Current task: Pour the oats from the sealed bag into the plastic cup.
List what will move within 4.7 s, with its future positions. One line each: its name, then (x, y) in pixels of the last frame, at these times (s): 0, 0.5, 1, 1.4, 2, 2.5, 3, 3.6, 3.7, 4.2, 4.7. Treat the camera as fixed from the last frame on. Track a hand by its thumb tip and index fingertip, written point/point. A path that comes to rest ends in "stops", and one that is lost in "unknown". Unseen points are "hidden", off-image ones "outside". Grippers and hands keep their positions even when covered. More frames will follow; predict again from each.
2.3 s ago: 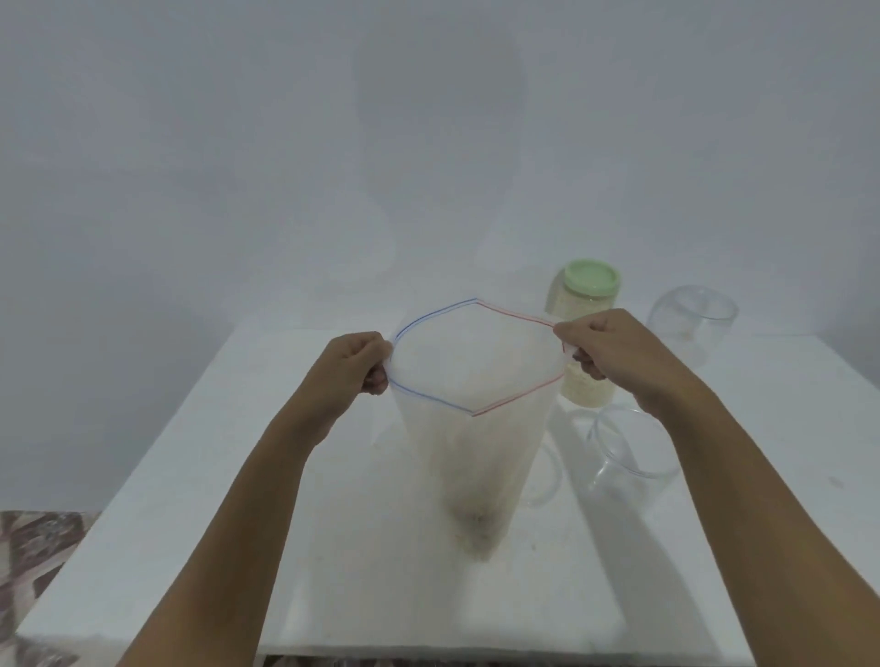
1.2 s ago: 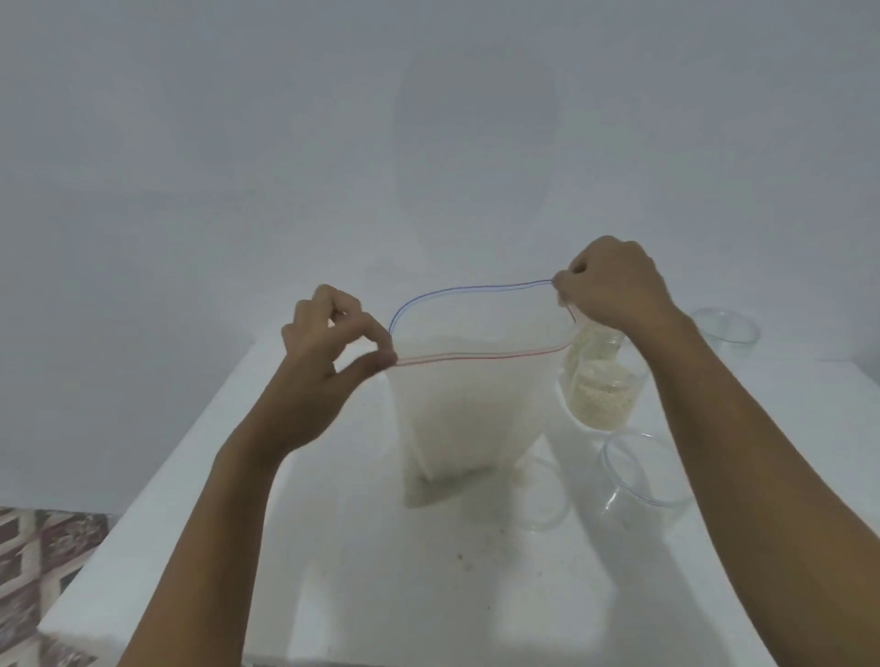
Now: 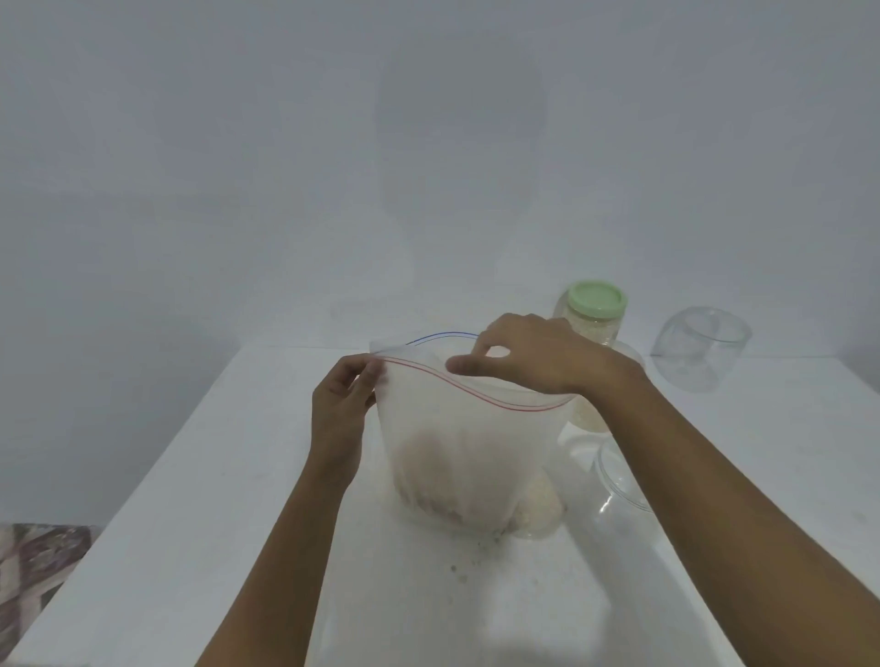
clear zip bag of oats: (467, 437) (469, 439) (491, 400) (480, 348) (474, 323) (446, 255) (457, 250) (530, 329) (540, 337) (573, 361) (594, 365)
left hand: (380, 362)/(386, 367) (389, 359)/(399, 364) (341, 370)/(366, 371) (398, 356)/(436, 346) (389, 337)/(442, 321) (494, 386)/(494, 376) (390, 349)/(431, 323) (428, 379)/(449, 350) (437, 387)/(456, 358) (452, 401)/(475, 372) (452, 384)/(473, 361)
right hand: (446, 357)/(474, 376) (402, 375)/(419, 377) (433, 296)/(445, 318) (420, 197)/(427, 234) (409, 156)/(409, 184) (436, 53)/(429, 101) (517, 64)/(483, 103) (686, 187)/(640, 205) (697, 212)/(652, 224) (745, 267)/(706, 275) (783, 272)/(742, 277)

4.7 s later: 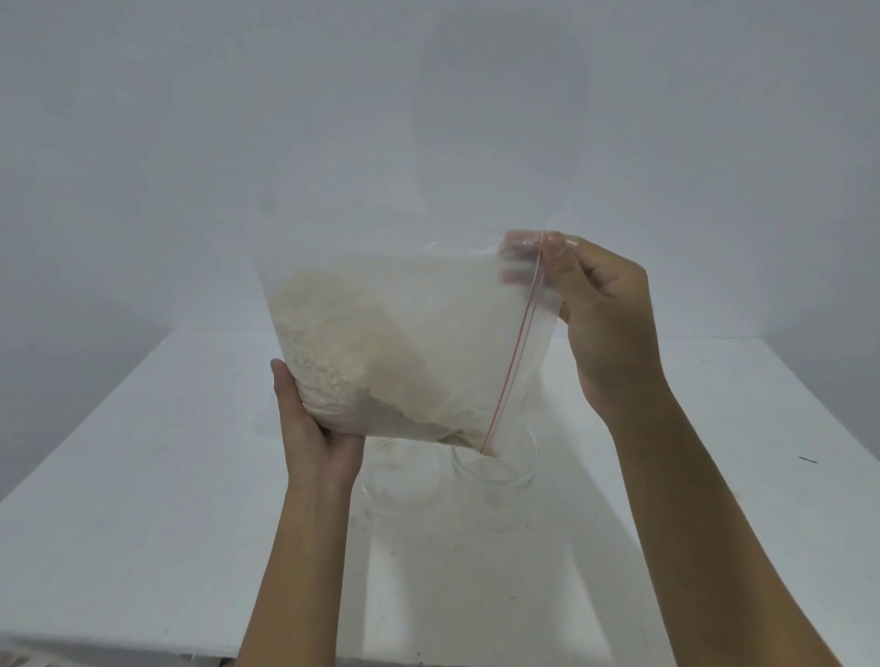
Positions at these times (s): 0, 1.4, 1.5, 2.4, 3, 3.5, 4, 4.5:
clear zip bag of oats: (406, 337) (429, 334) (430, 334) (433, 329) stops
left hand: (285, 358)/(322, 337) (289, 342)/(330, 322) (289, 340)/(330, 320) (291, 330)/(331, 312) (293, 327)/(331, 310) (289, 329)/(330, 313) (288, 325)/(330, 308) (287, 319)/(329, 303)
right hand: (554, 239)/(516, 245) (603, 262)/(560, 258) (602, 262)/(560, 260) (611, 267)/(568, 266) (609, 271)/(568, 269) (607, 270)/(565, 268) (611, 270)/(568, 266) (616, 273)/(572, 269)

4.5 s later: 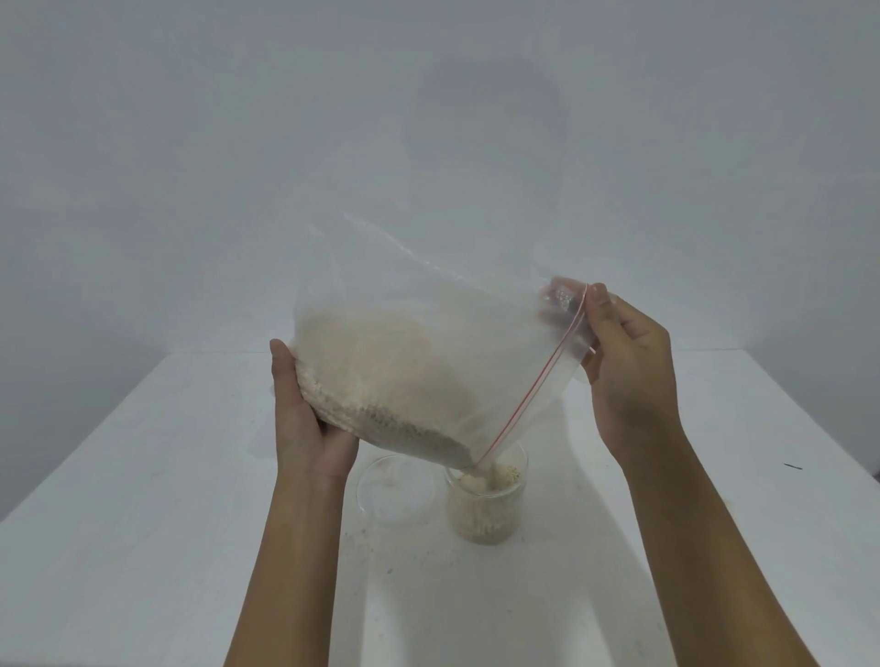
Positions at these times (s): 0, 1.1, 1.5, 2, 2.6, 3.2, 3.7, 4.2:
clear zip bag of oats: (424, 344) (424, 343) (427, 342) (413, 336) (406, 334) (399, 328) (397, 325) (369, 317)
left hand: (285, 339)/(325, 323) (281, 330)/(321, 317) (282, 329)/(322, 316) (267, 329)/(307, 315) (260, 331)/(301, 315) (252, 329)/(292, 311) (255, 329)/(294, 312) (238, 333)/(273, 317)
right hand: (594, 291)/(554, 287) (600, 299)/(560, 294) (602, 302)/(564, 293) (590, 291)/(550, 283) (586, 277)/(544, 272) (580, 263)/(537, 261) (572, 266)/(532, 263) (531, 228)/(492, 230)

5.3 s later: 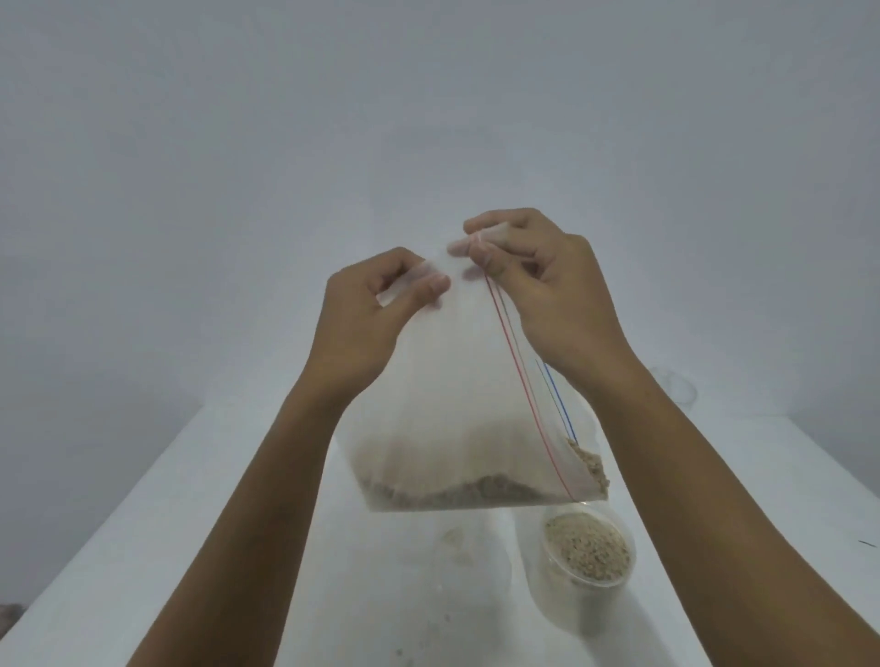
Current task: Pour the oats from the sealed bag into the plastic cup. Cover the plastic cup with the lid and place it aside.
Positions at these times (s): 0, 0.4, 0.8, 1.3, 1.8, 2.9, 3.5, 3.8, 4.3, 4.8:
clear zip bag of oats: (461, 392) (413, 368) (390, 421) (381, 462) (383, 451) stops
clear plastic cup: (584, 567) (584, 567) (584, 567) (584, 567) (584, 567) (613, 546) (620, 562) (622, 567) stops
clear round lid: (472, 568) (472, 568) (472, 568) (472, 568) (472, 568) (472, 568) (474, 569) (501, 558) (632, 547) (623, 541)
left hand: (441, 277)/(434, 296) (395, 257)/(394, 274) (322, 329)/(314, 333) (283, 392)/(272, 400) (290, 382)/(278, 368) (511, 601)/(484, 544) (511, 602)/(483, 544) (537, 575)/(498, 531) (667, 589)/(647, 505) (675, 580)/(631, 495)
right hand: (477, 241)/(455, 250) (468, 399)/(481, 413) (435, 388)/(470, 395) (460, 415)/(466, 421) (480, 396)/(477, 352) (594, 602)/(630, 511) (600, 619)/(639, 528) stops

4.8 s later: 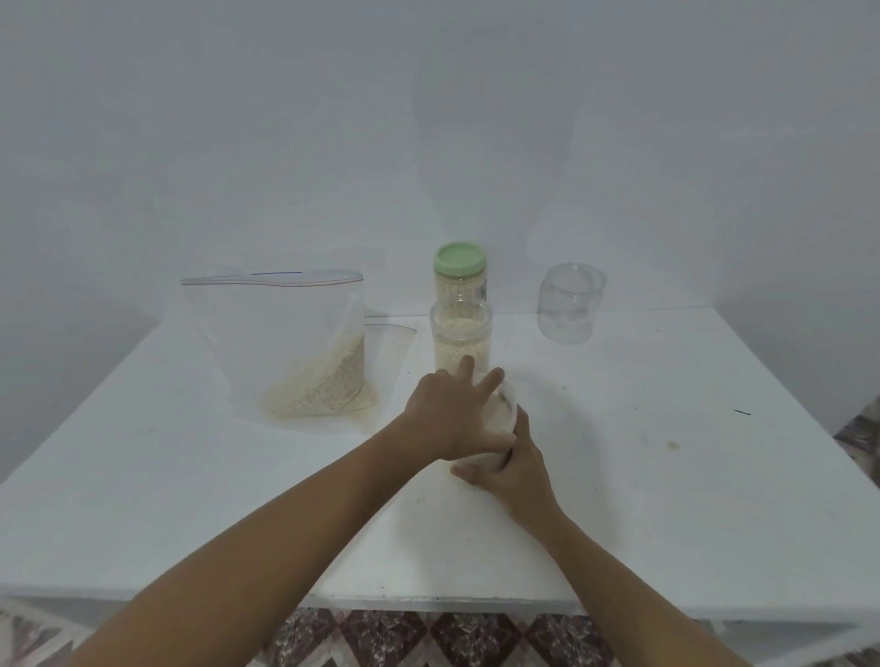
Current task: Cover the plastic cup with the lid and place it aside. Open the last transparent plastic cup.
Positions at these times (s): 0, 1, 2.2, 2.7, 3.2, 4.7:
clear plastic cup: (485, 429) (481, 429) (531, 347) (515, 306) stops
clear round lid: (481, 407) (482, 404) (533, 324) (516, 285) stops
clear plastic cup: (571, 303) (571, 303) (571, 303) (571, 303) (569, 298) (466, 434)
clear round lid: (576, 279) (576, 279) (576, 279) (576, 279) (574, 277) (463, 411)
left hand: (513, 433)/(495, 369) (512, 442)/(510, 372) (458, 416)/(438, 377) (458, 407)/(434, 367) (458, 405)/(434, 367) (480, 451)/(500, 390)
right hand: (452, 468)/(497, 398) (449, 469)/(497, 394) (518, 376)/(553, 352) (518, 321)/(536, 332) (536, 281)/(545, 270) (428, 473)/(472, 397)

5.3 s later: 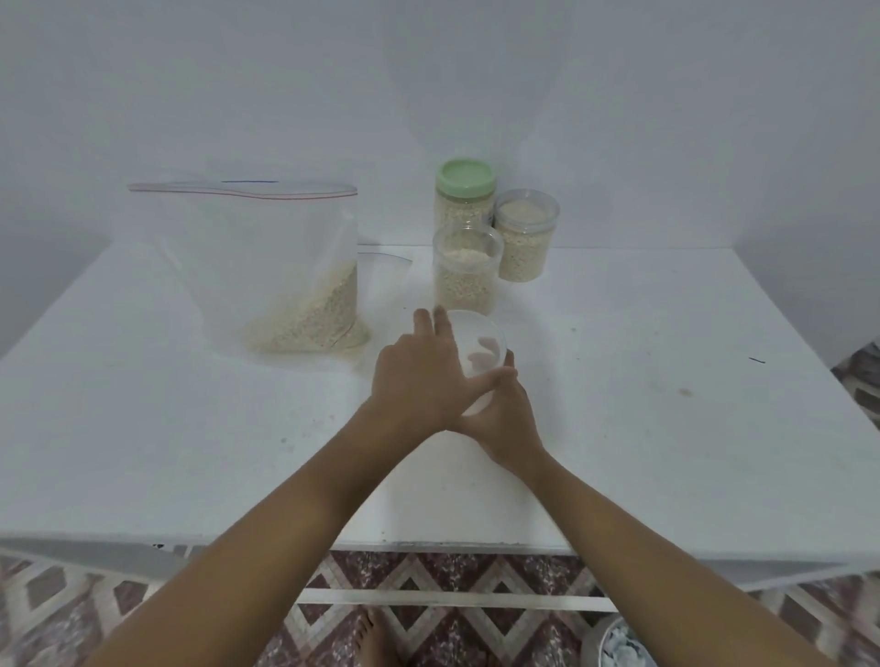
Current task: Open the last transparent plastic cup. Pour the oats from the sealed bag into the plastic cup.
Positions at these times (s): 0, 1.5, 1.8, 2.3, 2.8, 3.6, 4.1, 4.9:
clear zip bag of oats: (264, 268) (264, 268) (264, 268) (264, 268) (250, 274) (250, 192) (235, 115) (243, 77)
clear round lid: (467, 344) (384, 393) stops
left hand: (509, 367)/(439, 307) (417, 419)/(407, 364) (420, 416)/(406, 363) (185, 251)/(170, 236) (131, 192)/(140, 195) (163, 244)/(178, 235) (204, 186)/(253, 193) (230, 236)/(274, 225)
right hand: (428, 418)/(477, 345) (428, 415)/(480, 342) (439, 433)/(481, 340) (484, 232)/(470, 223) (275, 209)/(301, 211) (185, 70)/(214, 110) outside outside

